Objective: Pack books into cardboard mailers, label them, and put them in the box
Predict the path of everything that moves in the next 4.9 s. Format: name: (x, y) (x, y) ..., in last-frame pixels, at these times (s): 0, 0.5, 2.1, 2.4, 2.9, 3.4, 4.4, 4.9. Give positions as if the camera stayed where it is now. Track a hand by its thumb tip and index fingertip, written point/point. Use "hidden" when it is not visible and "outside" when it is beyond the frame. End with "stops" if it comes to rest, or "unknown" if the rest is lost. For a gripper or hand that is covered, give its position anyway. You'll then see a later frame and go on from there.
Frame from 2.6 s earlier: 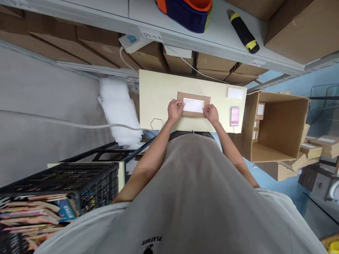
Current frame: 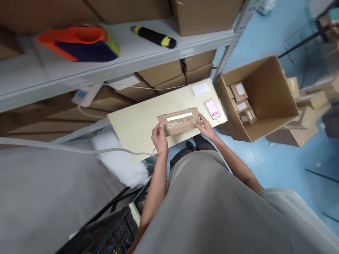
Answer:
small cardboard mailer: (179, 121) (235, 134) (247, 101) stops
left hand: (160, 125)/(162, 123) (229, 139)/(224, 129) (251, 108)/(247, 108) (246, 109)/(242, 110) (227, 115)/(224, 116) (184, 145)/(186, 142) outside outside

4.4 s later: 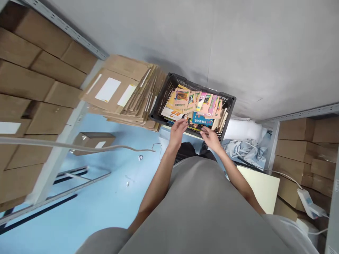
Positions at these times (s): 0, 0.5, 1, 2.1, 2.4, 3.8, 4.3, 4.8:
blue illustrated children's book: (202, 120) (203, 121) (205, 125) (253, 231) (258, 240) (284, 243) (276, 253) (277, 246)
left hand: (186, 122)/(185, 121) (196, 116)/(194, 115) (189, 109)/(189, 111) outside/(257, 229) outside/(262, 238) unknown
right hand: (199, 130)/(201, 128) (199, 118)/(198, 121) (201, 124)/(202, 132) outside outside outside outside outside

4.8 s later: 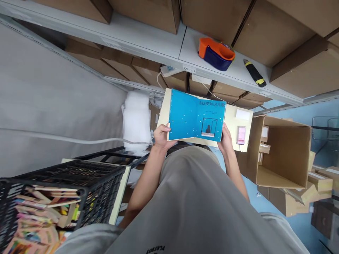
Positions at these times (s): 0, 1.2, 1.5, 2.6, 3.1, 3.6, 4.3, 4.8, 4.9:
blue illustrated children's book: (197, 118) (202, 125) (199, 124) (203, 122) (202, 122) (201, 122) (202, 122) (193, 122) (193, 124)
left hand: (173, 128)/(184, 116) (192, 134)/(192, 116) (200, 134)/(196, 122) (186, 124)/(180, 128) (183, 127)/(177, 130) (186, 129)/(180, 133) (191, 131)/(188, 124) (188, 126)/(189, 119) (187, 127)/(188, 120)
right hand: (221, 123)/(213, 120) (203, 132)/(205, 124) (202, 135)/(203, 125) (230, 132)/(222, 127) (232, 132)/(224, 125) (230, 131)/(221, 125) (231, 134)/(221, 122) (207, 139)/(210, 124) (208, 137)/(212, 122)

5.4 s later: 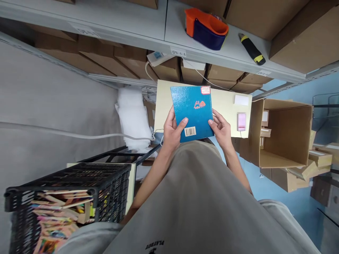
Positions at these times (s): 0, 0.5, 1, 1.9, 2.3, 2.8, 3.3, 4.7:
blue illustrated children's book: (193, 113) (187, 106) (192, 116) (188, 118) (188, 114) (196, 112) (198, 118) (219, 127)
left hand: (187, 118)/(179, 100) (192, 122)/(175, 99) (182, 114)/(184, 110) (182, 115)/(186, 113) (187, 118)/(182, 114) (172, 108)/(176, 104) (180, 114)/(187, 115) (215, 130)/(203, 124)
right hand: (209, 121)/(208, 107) (187, 125)/(192, 106) (206, 113)/(199, 108) (192, 118)/(191, 120) (196, 117)/(200, 107) (204, 111)/(203, 107) (206, 117)/(203, 113) (224, 130)/(223, 121)

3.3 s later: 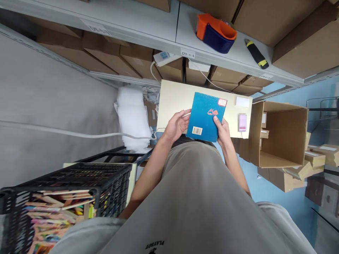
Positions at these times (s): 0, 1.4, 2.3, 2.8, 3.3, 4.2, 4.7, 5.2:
blue illustrated children's book: (206, 117) (224, 125) (202, 109) (173, 102) (173, 97) stops
left hand: (189, 113)/(194, 114) (223, 128)/(210, 123) (184, 106)/(188, 109) (165, 111)/(163, 101) (166, 108)/(165, 99) (144, 137)/(143, 142) (143, 139)/(144, 142) (137, 135)/(133, 141)
right hand: (214, 116)/(210, 112) (230, 129)/(229, 121) (220, 106)/(207, 115) (175, 107)/(183, 100) (173, 101)/(177, 100) (138, 125)/(139, 125) (146, 129)/(148, 130) (147, 129)/(148, 130)

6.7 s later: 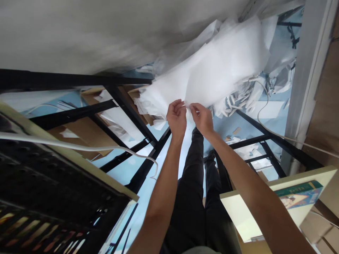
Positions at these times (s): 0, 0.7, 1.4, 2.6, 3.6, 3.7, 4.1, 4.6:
blue illustrated children's book: (298, 195) (298, 195) (298, 195) (298, 195) (298, 195) (298, 195) (298, 195) (289, 192)
white foam wrapping sheet: (217, 74) (225, 97) outside (290, 253) (287, 248) (284, 243) (288, 243) (288, 237)
left hand: (185, 106)/(181, 99) (186, 90)/(197, 94) unknown
right hand: (190, 106)/(186, 107) (221, 101)/(222, 106) outside/(334, 241) (273, 232)/(265, 225) (265, 208)/(273, 205) (264, 206)/(273, 204) (267, 208)/(277, 209) (270, 190)/(289, 192)

